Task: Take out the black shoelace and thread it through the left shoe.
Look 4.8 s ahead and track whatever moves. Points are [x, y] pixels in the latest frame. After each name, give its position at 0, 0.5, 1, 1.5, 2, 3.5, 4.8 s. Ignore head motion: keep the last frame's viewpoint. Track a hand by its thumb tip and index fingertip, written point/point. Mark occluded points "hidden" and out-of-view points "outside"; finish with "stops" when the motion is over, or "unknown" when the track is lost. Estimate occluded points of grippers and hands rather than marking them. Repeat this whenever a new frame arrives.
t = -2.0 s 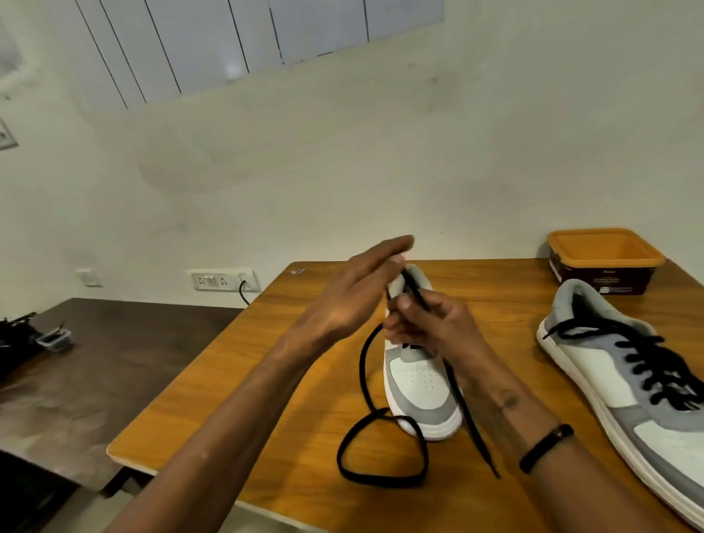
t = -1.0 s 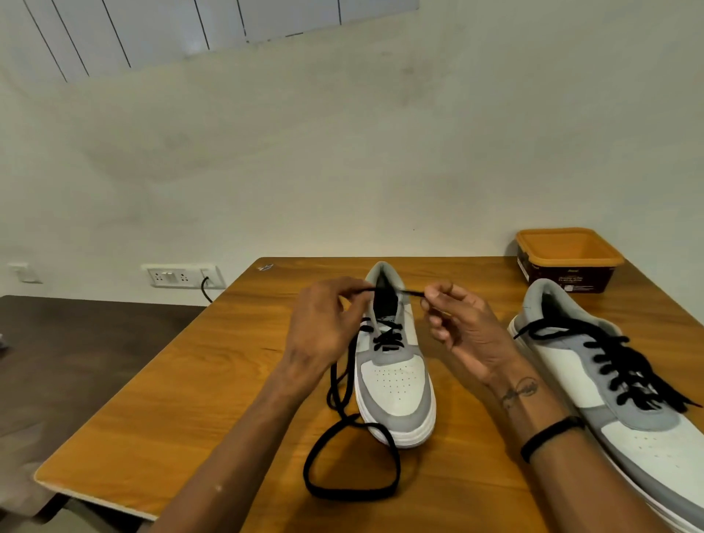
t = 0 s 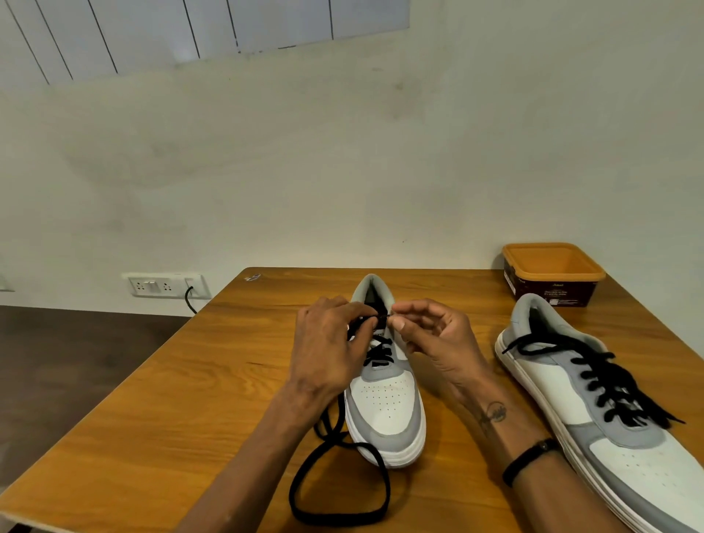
black shoelace: [341, 407] [340, 412] [383, 350] [379, 344] [371, 346] [385, 340] [384, 341]
left hand: [372, 317]/[374, 310] [371, 322]/[371, 318] [381, 320]/[379, 317] [382, 344]/[379, 321] [384, 359]/[351, 312] [383, 361]/[350, 320] [358, 346]/[357, 334]
right hand: [395, 324]/[397, 308] [393, 333]/[394, 311] [395, 337]/[399, 326] [405, 321]/[404, 319] [403, 323]/[403, 327] [476, 314]/[466, 308] [455, 303]/[443, 290]

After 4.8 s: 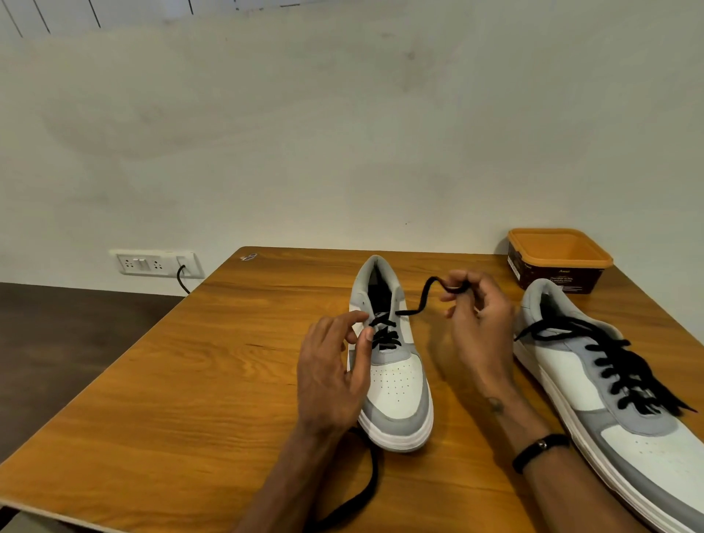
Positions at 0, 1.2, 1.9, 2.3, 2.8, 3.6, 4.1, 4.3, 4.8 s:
black shoelace: [391, 324] [386, 333] [391, 330] [397, 337] [395, 336] [387, 341] [387, 342] [383, 339] [379, 338]
left hand: [366, 329]/[365, 317] [351, 318]/[364, 331] [387, 338]/[387, 333] [404, 358]/[405, 353] [367, 324]/[362, 317] [376, 320]/[363, 305] [374, 322]/[365, 303] [362, 310]/[363, 302] [354, 299]/[354, 301]
right hand: [466, 286]/[454, 273] [368, 319]/[368, 315] [386, 301]/[384, 292] [441, 285]/[436, 280] [426, 284]/[430, 278] [383, 310]/[382, 304] [380, 303]/[374, 305] [378, 305]/[373, 302] [382, 326]/[388, 299]

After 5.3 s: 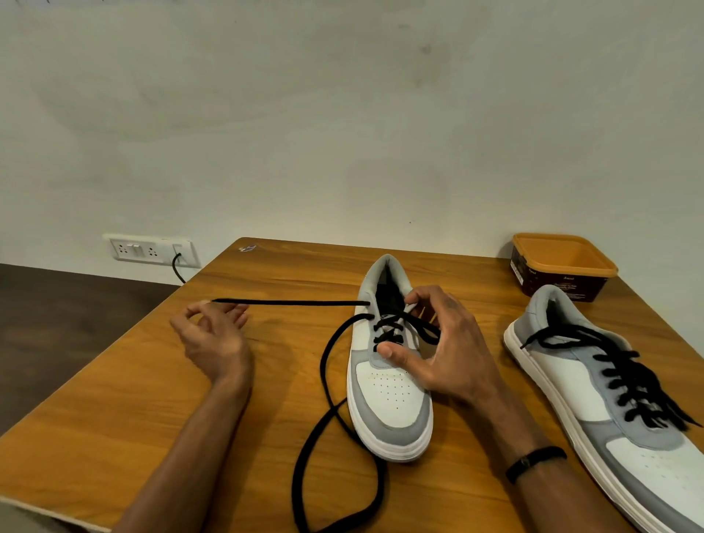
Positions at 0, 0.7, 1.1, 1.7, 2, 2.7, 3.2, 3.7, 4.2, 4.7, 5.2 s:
black shoelace: [357, 319] [357, 317] [357, 320] [363, 347] [357, 356] [381, 352] [398, 317] [395, 321] [376, 311] [388, 334] [388, 334]
left hand: [204, 299]/[200, 301] [251, 289]/[253, 291] [335, 319]/[326, 327] [352, 333]/[368, 327] [349, 320]/[344, 302] [348, 317]/[351, 314] [328, 310]/[323, 299] [374, 299]/[376, 279] [279, 279]/[270, 257] [377, 320]/[380, 295] [377, 319]/[376, 297]
right hand: [383, 348]/[407, 300] [379, 348]/[407, 302] [379, 347]/[404, 298] [334, 363]/[370, 322] [352, 337]/[359, 337] [379, 310]/[389, 347] [481, 266]/[464, 283] [431, 291]/[423, 296] [456, 287]/[448, 275] [402, 314]/[396, 307] [401, 314]/[395, 304]

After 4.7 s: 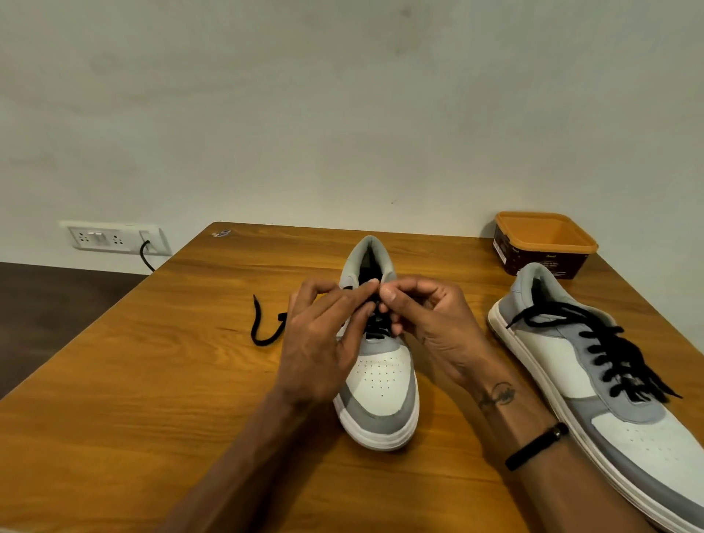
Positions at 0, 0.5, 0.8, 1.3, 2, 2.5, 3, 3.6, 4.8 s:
black shoelace: [372, 319] [372, 319] [372, 318] [369, 320] [373, 309] [373, 311] [377, 310] [371, 296] [372, 296]
left hand: [360, 304]/[362, 278] [360, 304]/[359, 281] [362, 305]/[362, 284] [359, 301]/[360, 288] [373, 285]/[370, 281] [375, 279]/[372, 276] [380, 275]/[383, 277] [384, 311]/[346, 252] [384, 310]/[341, 261]
right hand: [387, 297]/[380, 290] [385, 298]/[379, 287] [385, 299]/[383, 288] [380, 299]/[383, 272] [373, 308]/[390, 272] [374, 310]/[387, 268] [397, 292]/[397, 283] [429, 268]/[427, 264] [477, 257]/[469, 257]

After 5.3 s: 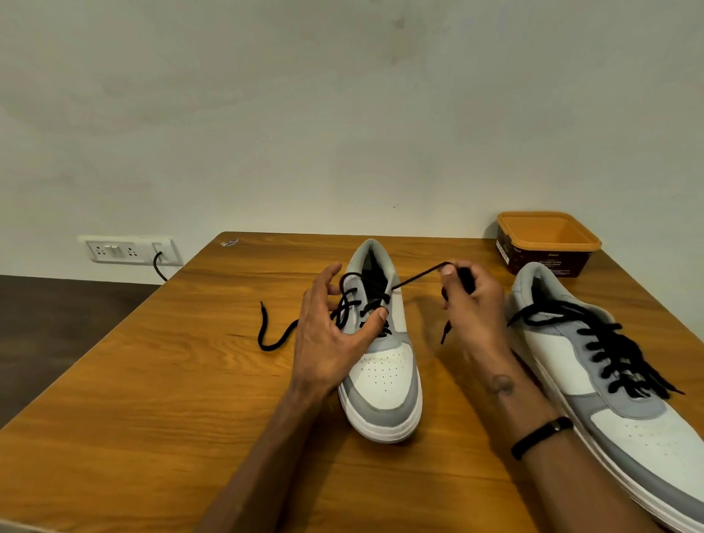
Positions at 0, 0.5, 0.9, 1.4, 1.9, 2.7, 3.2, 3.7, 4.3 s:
black shoelace: [374, 303] [372, 303] [375, 303] [373, 308] [371, 306] [365, 299] [384, 293] [383, 296] [371, 297]
left hand: [383, 313]/[337, 264] [384, 312]/[342, 266] [384, 310]/[345, 269] [344, 297]/[347, 287] [331, 288]/[336, 286] [270, 103]/[288, 101] [369, 283]/[339, 291] [365, 267]/[356, 284] [312, 160]/[321, 166]
right hand: [451, 266]/[444, 265] [409, 289]/[403, 291] [461, 272]/[460, 270] [425, 282]/[434, 252] [421, 280]/[417, 284] [458, 101]/[467, 93] [474, 99]/[473, 88] [456, 208]/[453, 197] [464, 106]/[460, 103]

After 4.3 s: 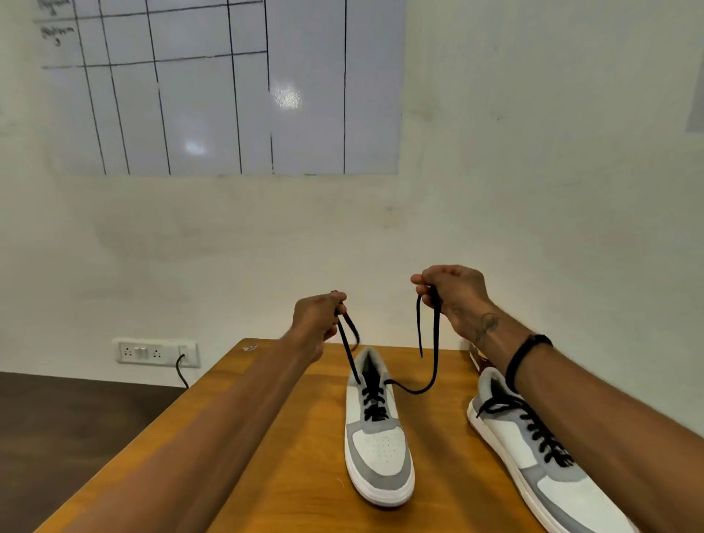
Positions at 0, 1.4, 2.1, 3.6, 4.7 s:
left hand: [340, 295]/[345, 298] [372, 293]/[393, 359] [382, 307]/[384, 324] [253, 358]/[259, 354] [345, 386]/[351, 391]
right hand: [428, 272]/[426, 269] [390, 314]/[383, 323] [393, 314]/[387, 307] [443, 357]/[456, 354] [397, 398]/[396, 398]

